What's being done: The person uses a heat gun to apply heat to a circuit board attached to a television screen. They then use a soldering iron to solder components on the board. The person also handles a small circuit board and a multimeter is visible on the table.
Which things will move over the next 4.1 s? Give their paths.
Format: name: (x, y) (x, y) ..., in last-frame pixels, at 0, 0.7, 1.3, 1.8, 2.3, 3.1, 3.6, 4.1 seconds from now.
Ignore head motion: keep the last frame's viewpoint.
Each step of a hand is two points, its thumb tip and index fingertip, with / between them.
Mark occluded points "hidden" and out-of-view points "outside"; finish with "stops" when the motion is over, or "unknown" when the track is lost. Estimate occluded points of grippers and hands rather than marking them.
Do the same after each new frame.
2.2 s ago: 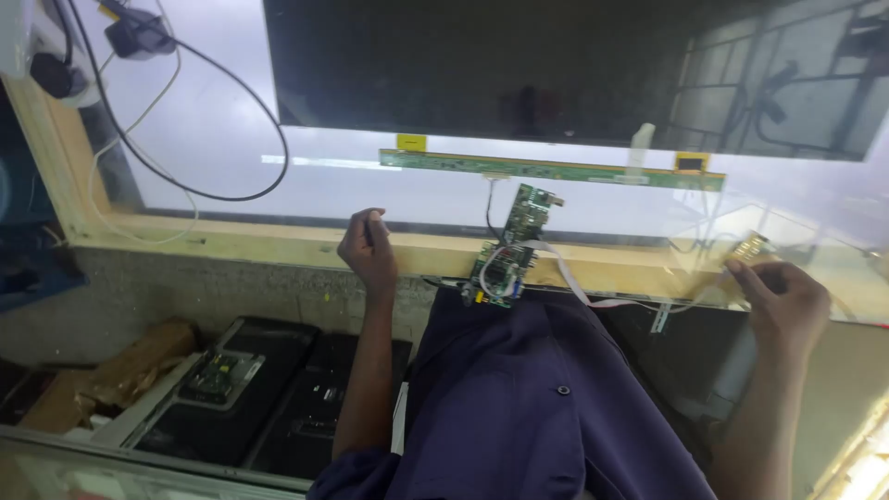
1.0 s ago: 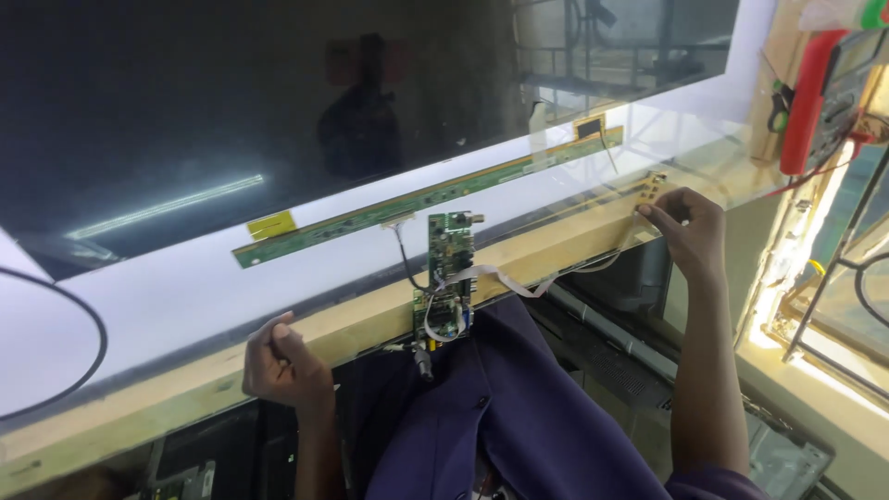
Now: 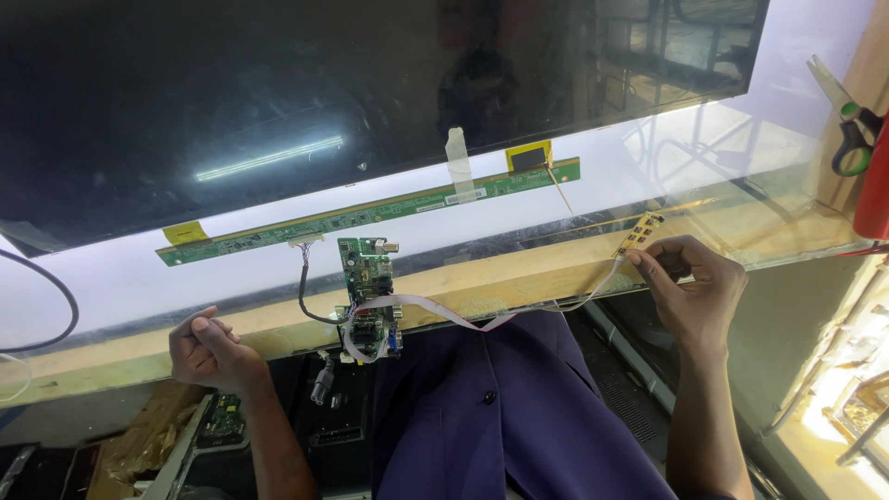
right hand: (631, 249)/(646, 257) (639, 246)/(649, 257) (644, 242)/(646, 261) stops

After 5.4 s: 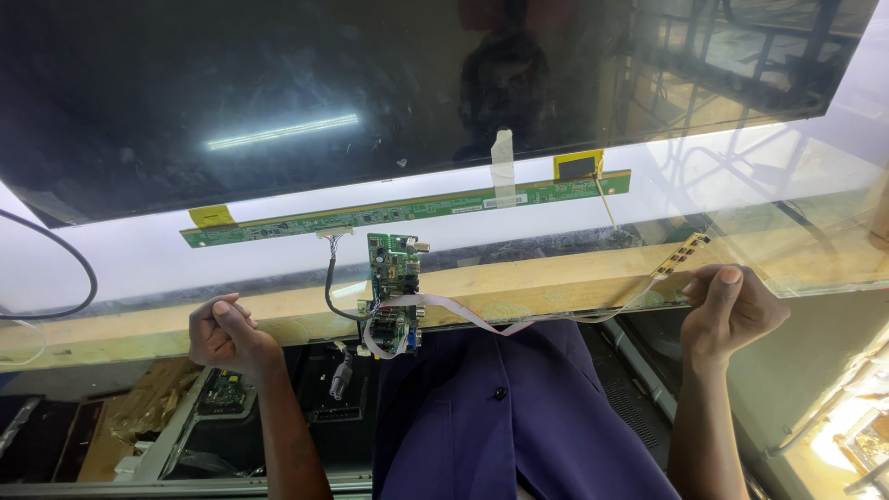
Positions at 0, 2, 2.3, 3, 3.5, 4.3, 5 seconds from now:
thin wooden toothpick: (604, 200) (604, 200) (604, 200) (604, 200) (608, 193) (714, 175) (714, 175)
left hand: (216, 306)/(237, 300) (200, 295)/(220, 290) (202, 302)/(224, 297) (217, 302)/(236, 296) stops

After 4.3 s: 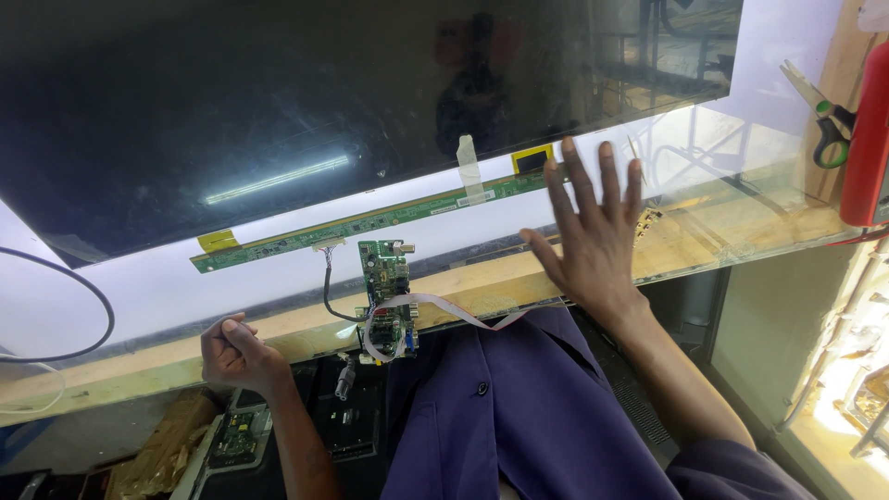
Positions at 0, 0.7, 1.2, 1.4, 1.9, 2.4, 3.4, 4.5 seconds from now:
right hand: (525, 222)/(548, 162) (494, 230)/(523, 159) (498, 226)/(527, 156) (499, 225)/(527, 155) (498, 230)/(527, 161) (504, 239)/(531, 171) (580, 260)/(593, 233) (591, 287)/(613, 260)

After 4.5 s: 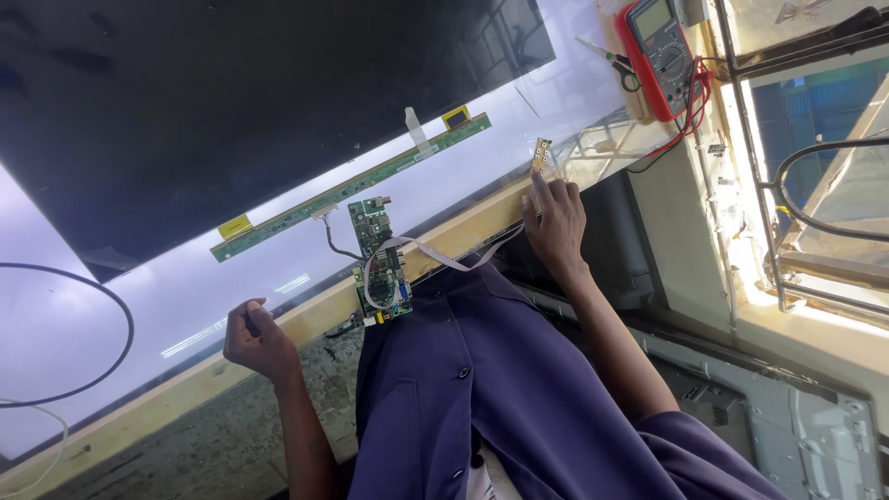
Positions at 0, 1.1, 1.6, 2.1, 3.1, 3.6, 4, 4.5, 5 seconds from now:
black heat gun: hidden outside outside outside (313, 171) (436, 139) (450, 110) (444, 109) (457, 105)
thin wooden toothpick: (526, 100) (520, 100) (535, 122) (551, 146) (476, 127) (477, 127) (476, 130) stops
small yellow button circuit board: (540, 154) (554, 173) stops
left hand: (248, 307)/(262, 307) outside outside outside (268, 216)/(247, 191) (373, 177)/(359, 155) (386, 160)/(375, 140) (397, 166)/(384, 149) (408, 157)/(398, 145)
right hand: (527, 197)/(533, 173) (527, 104)/(529, 109) unknown

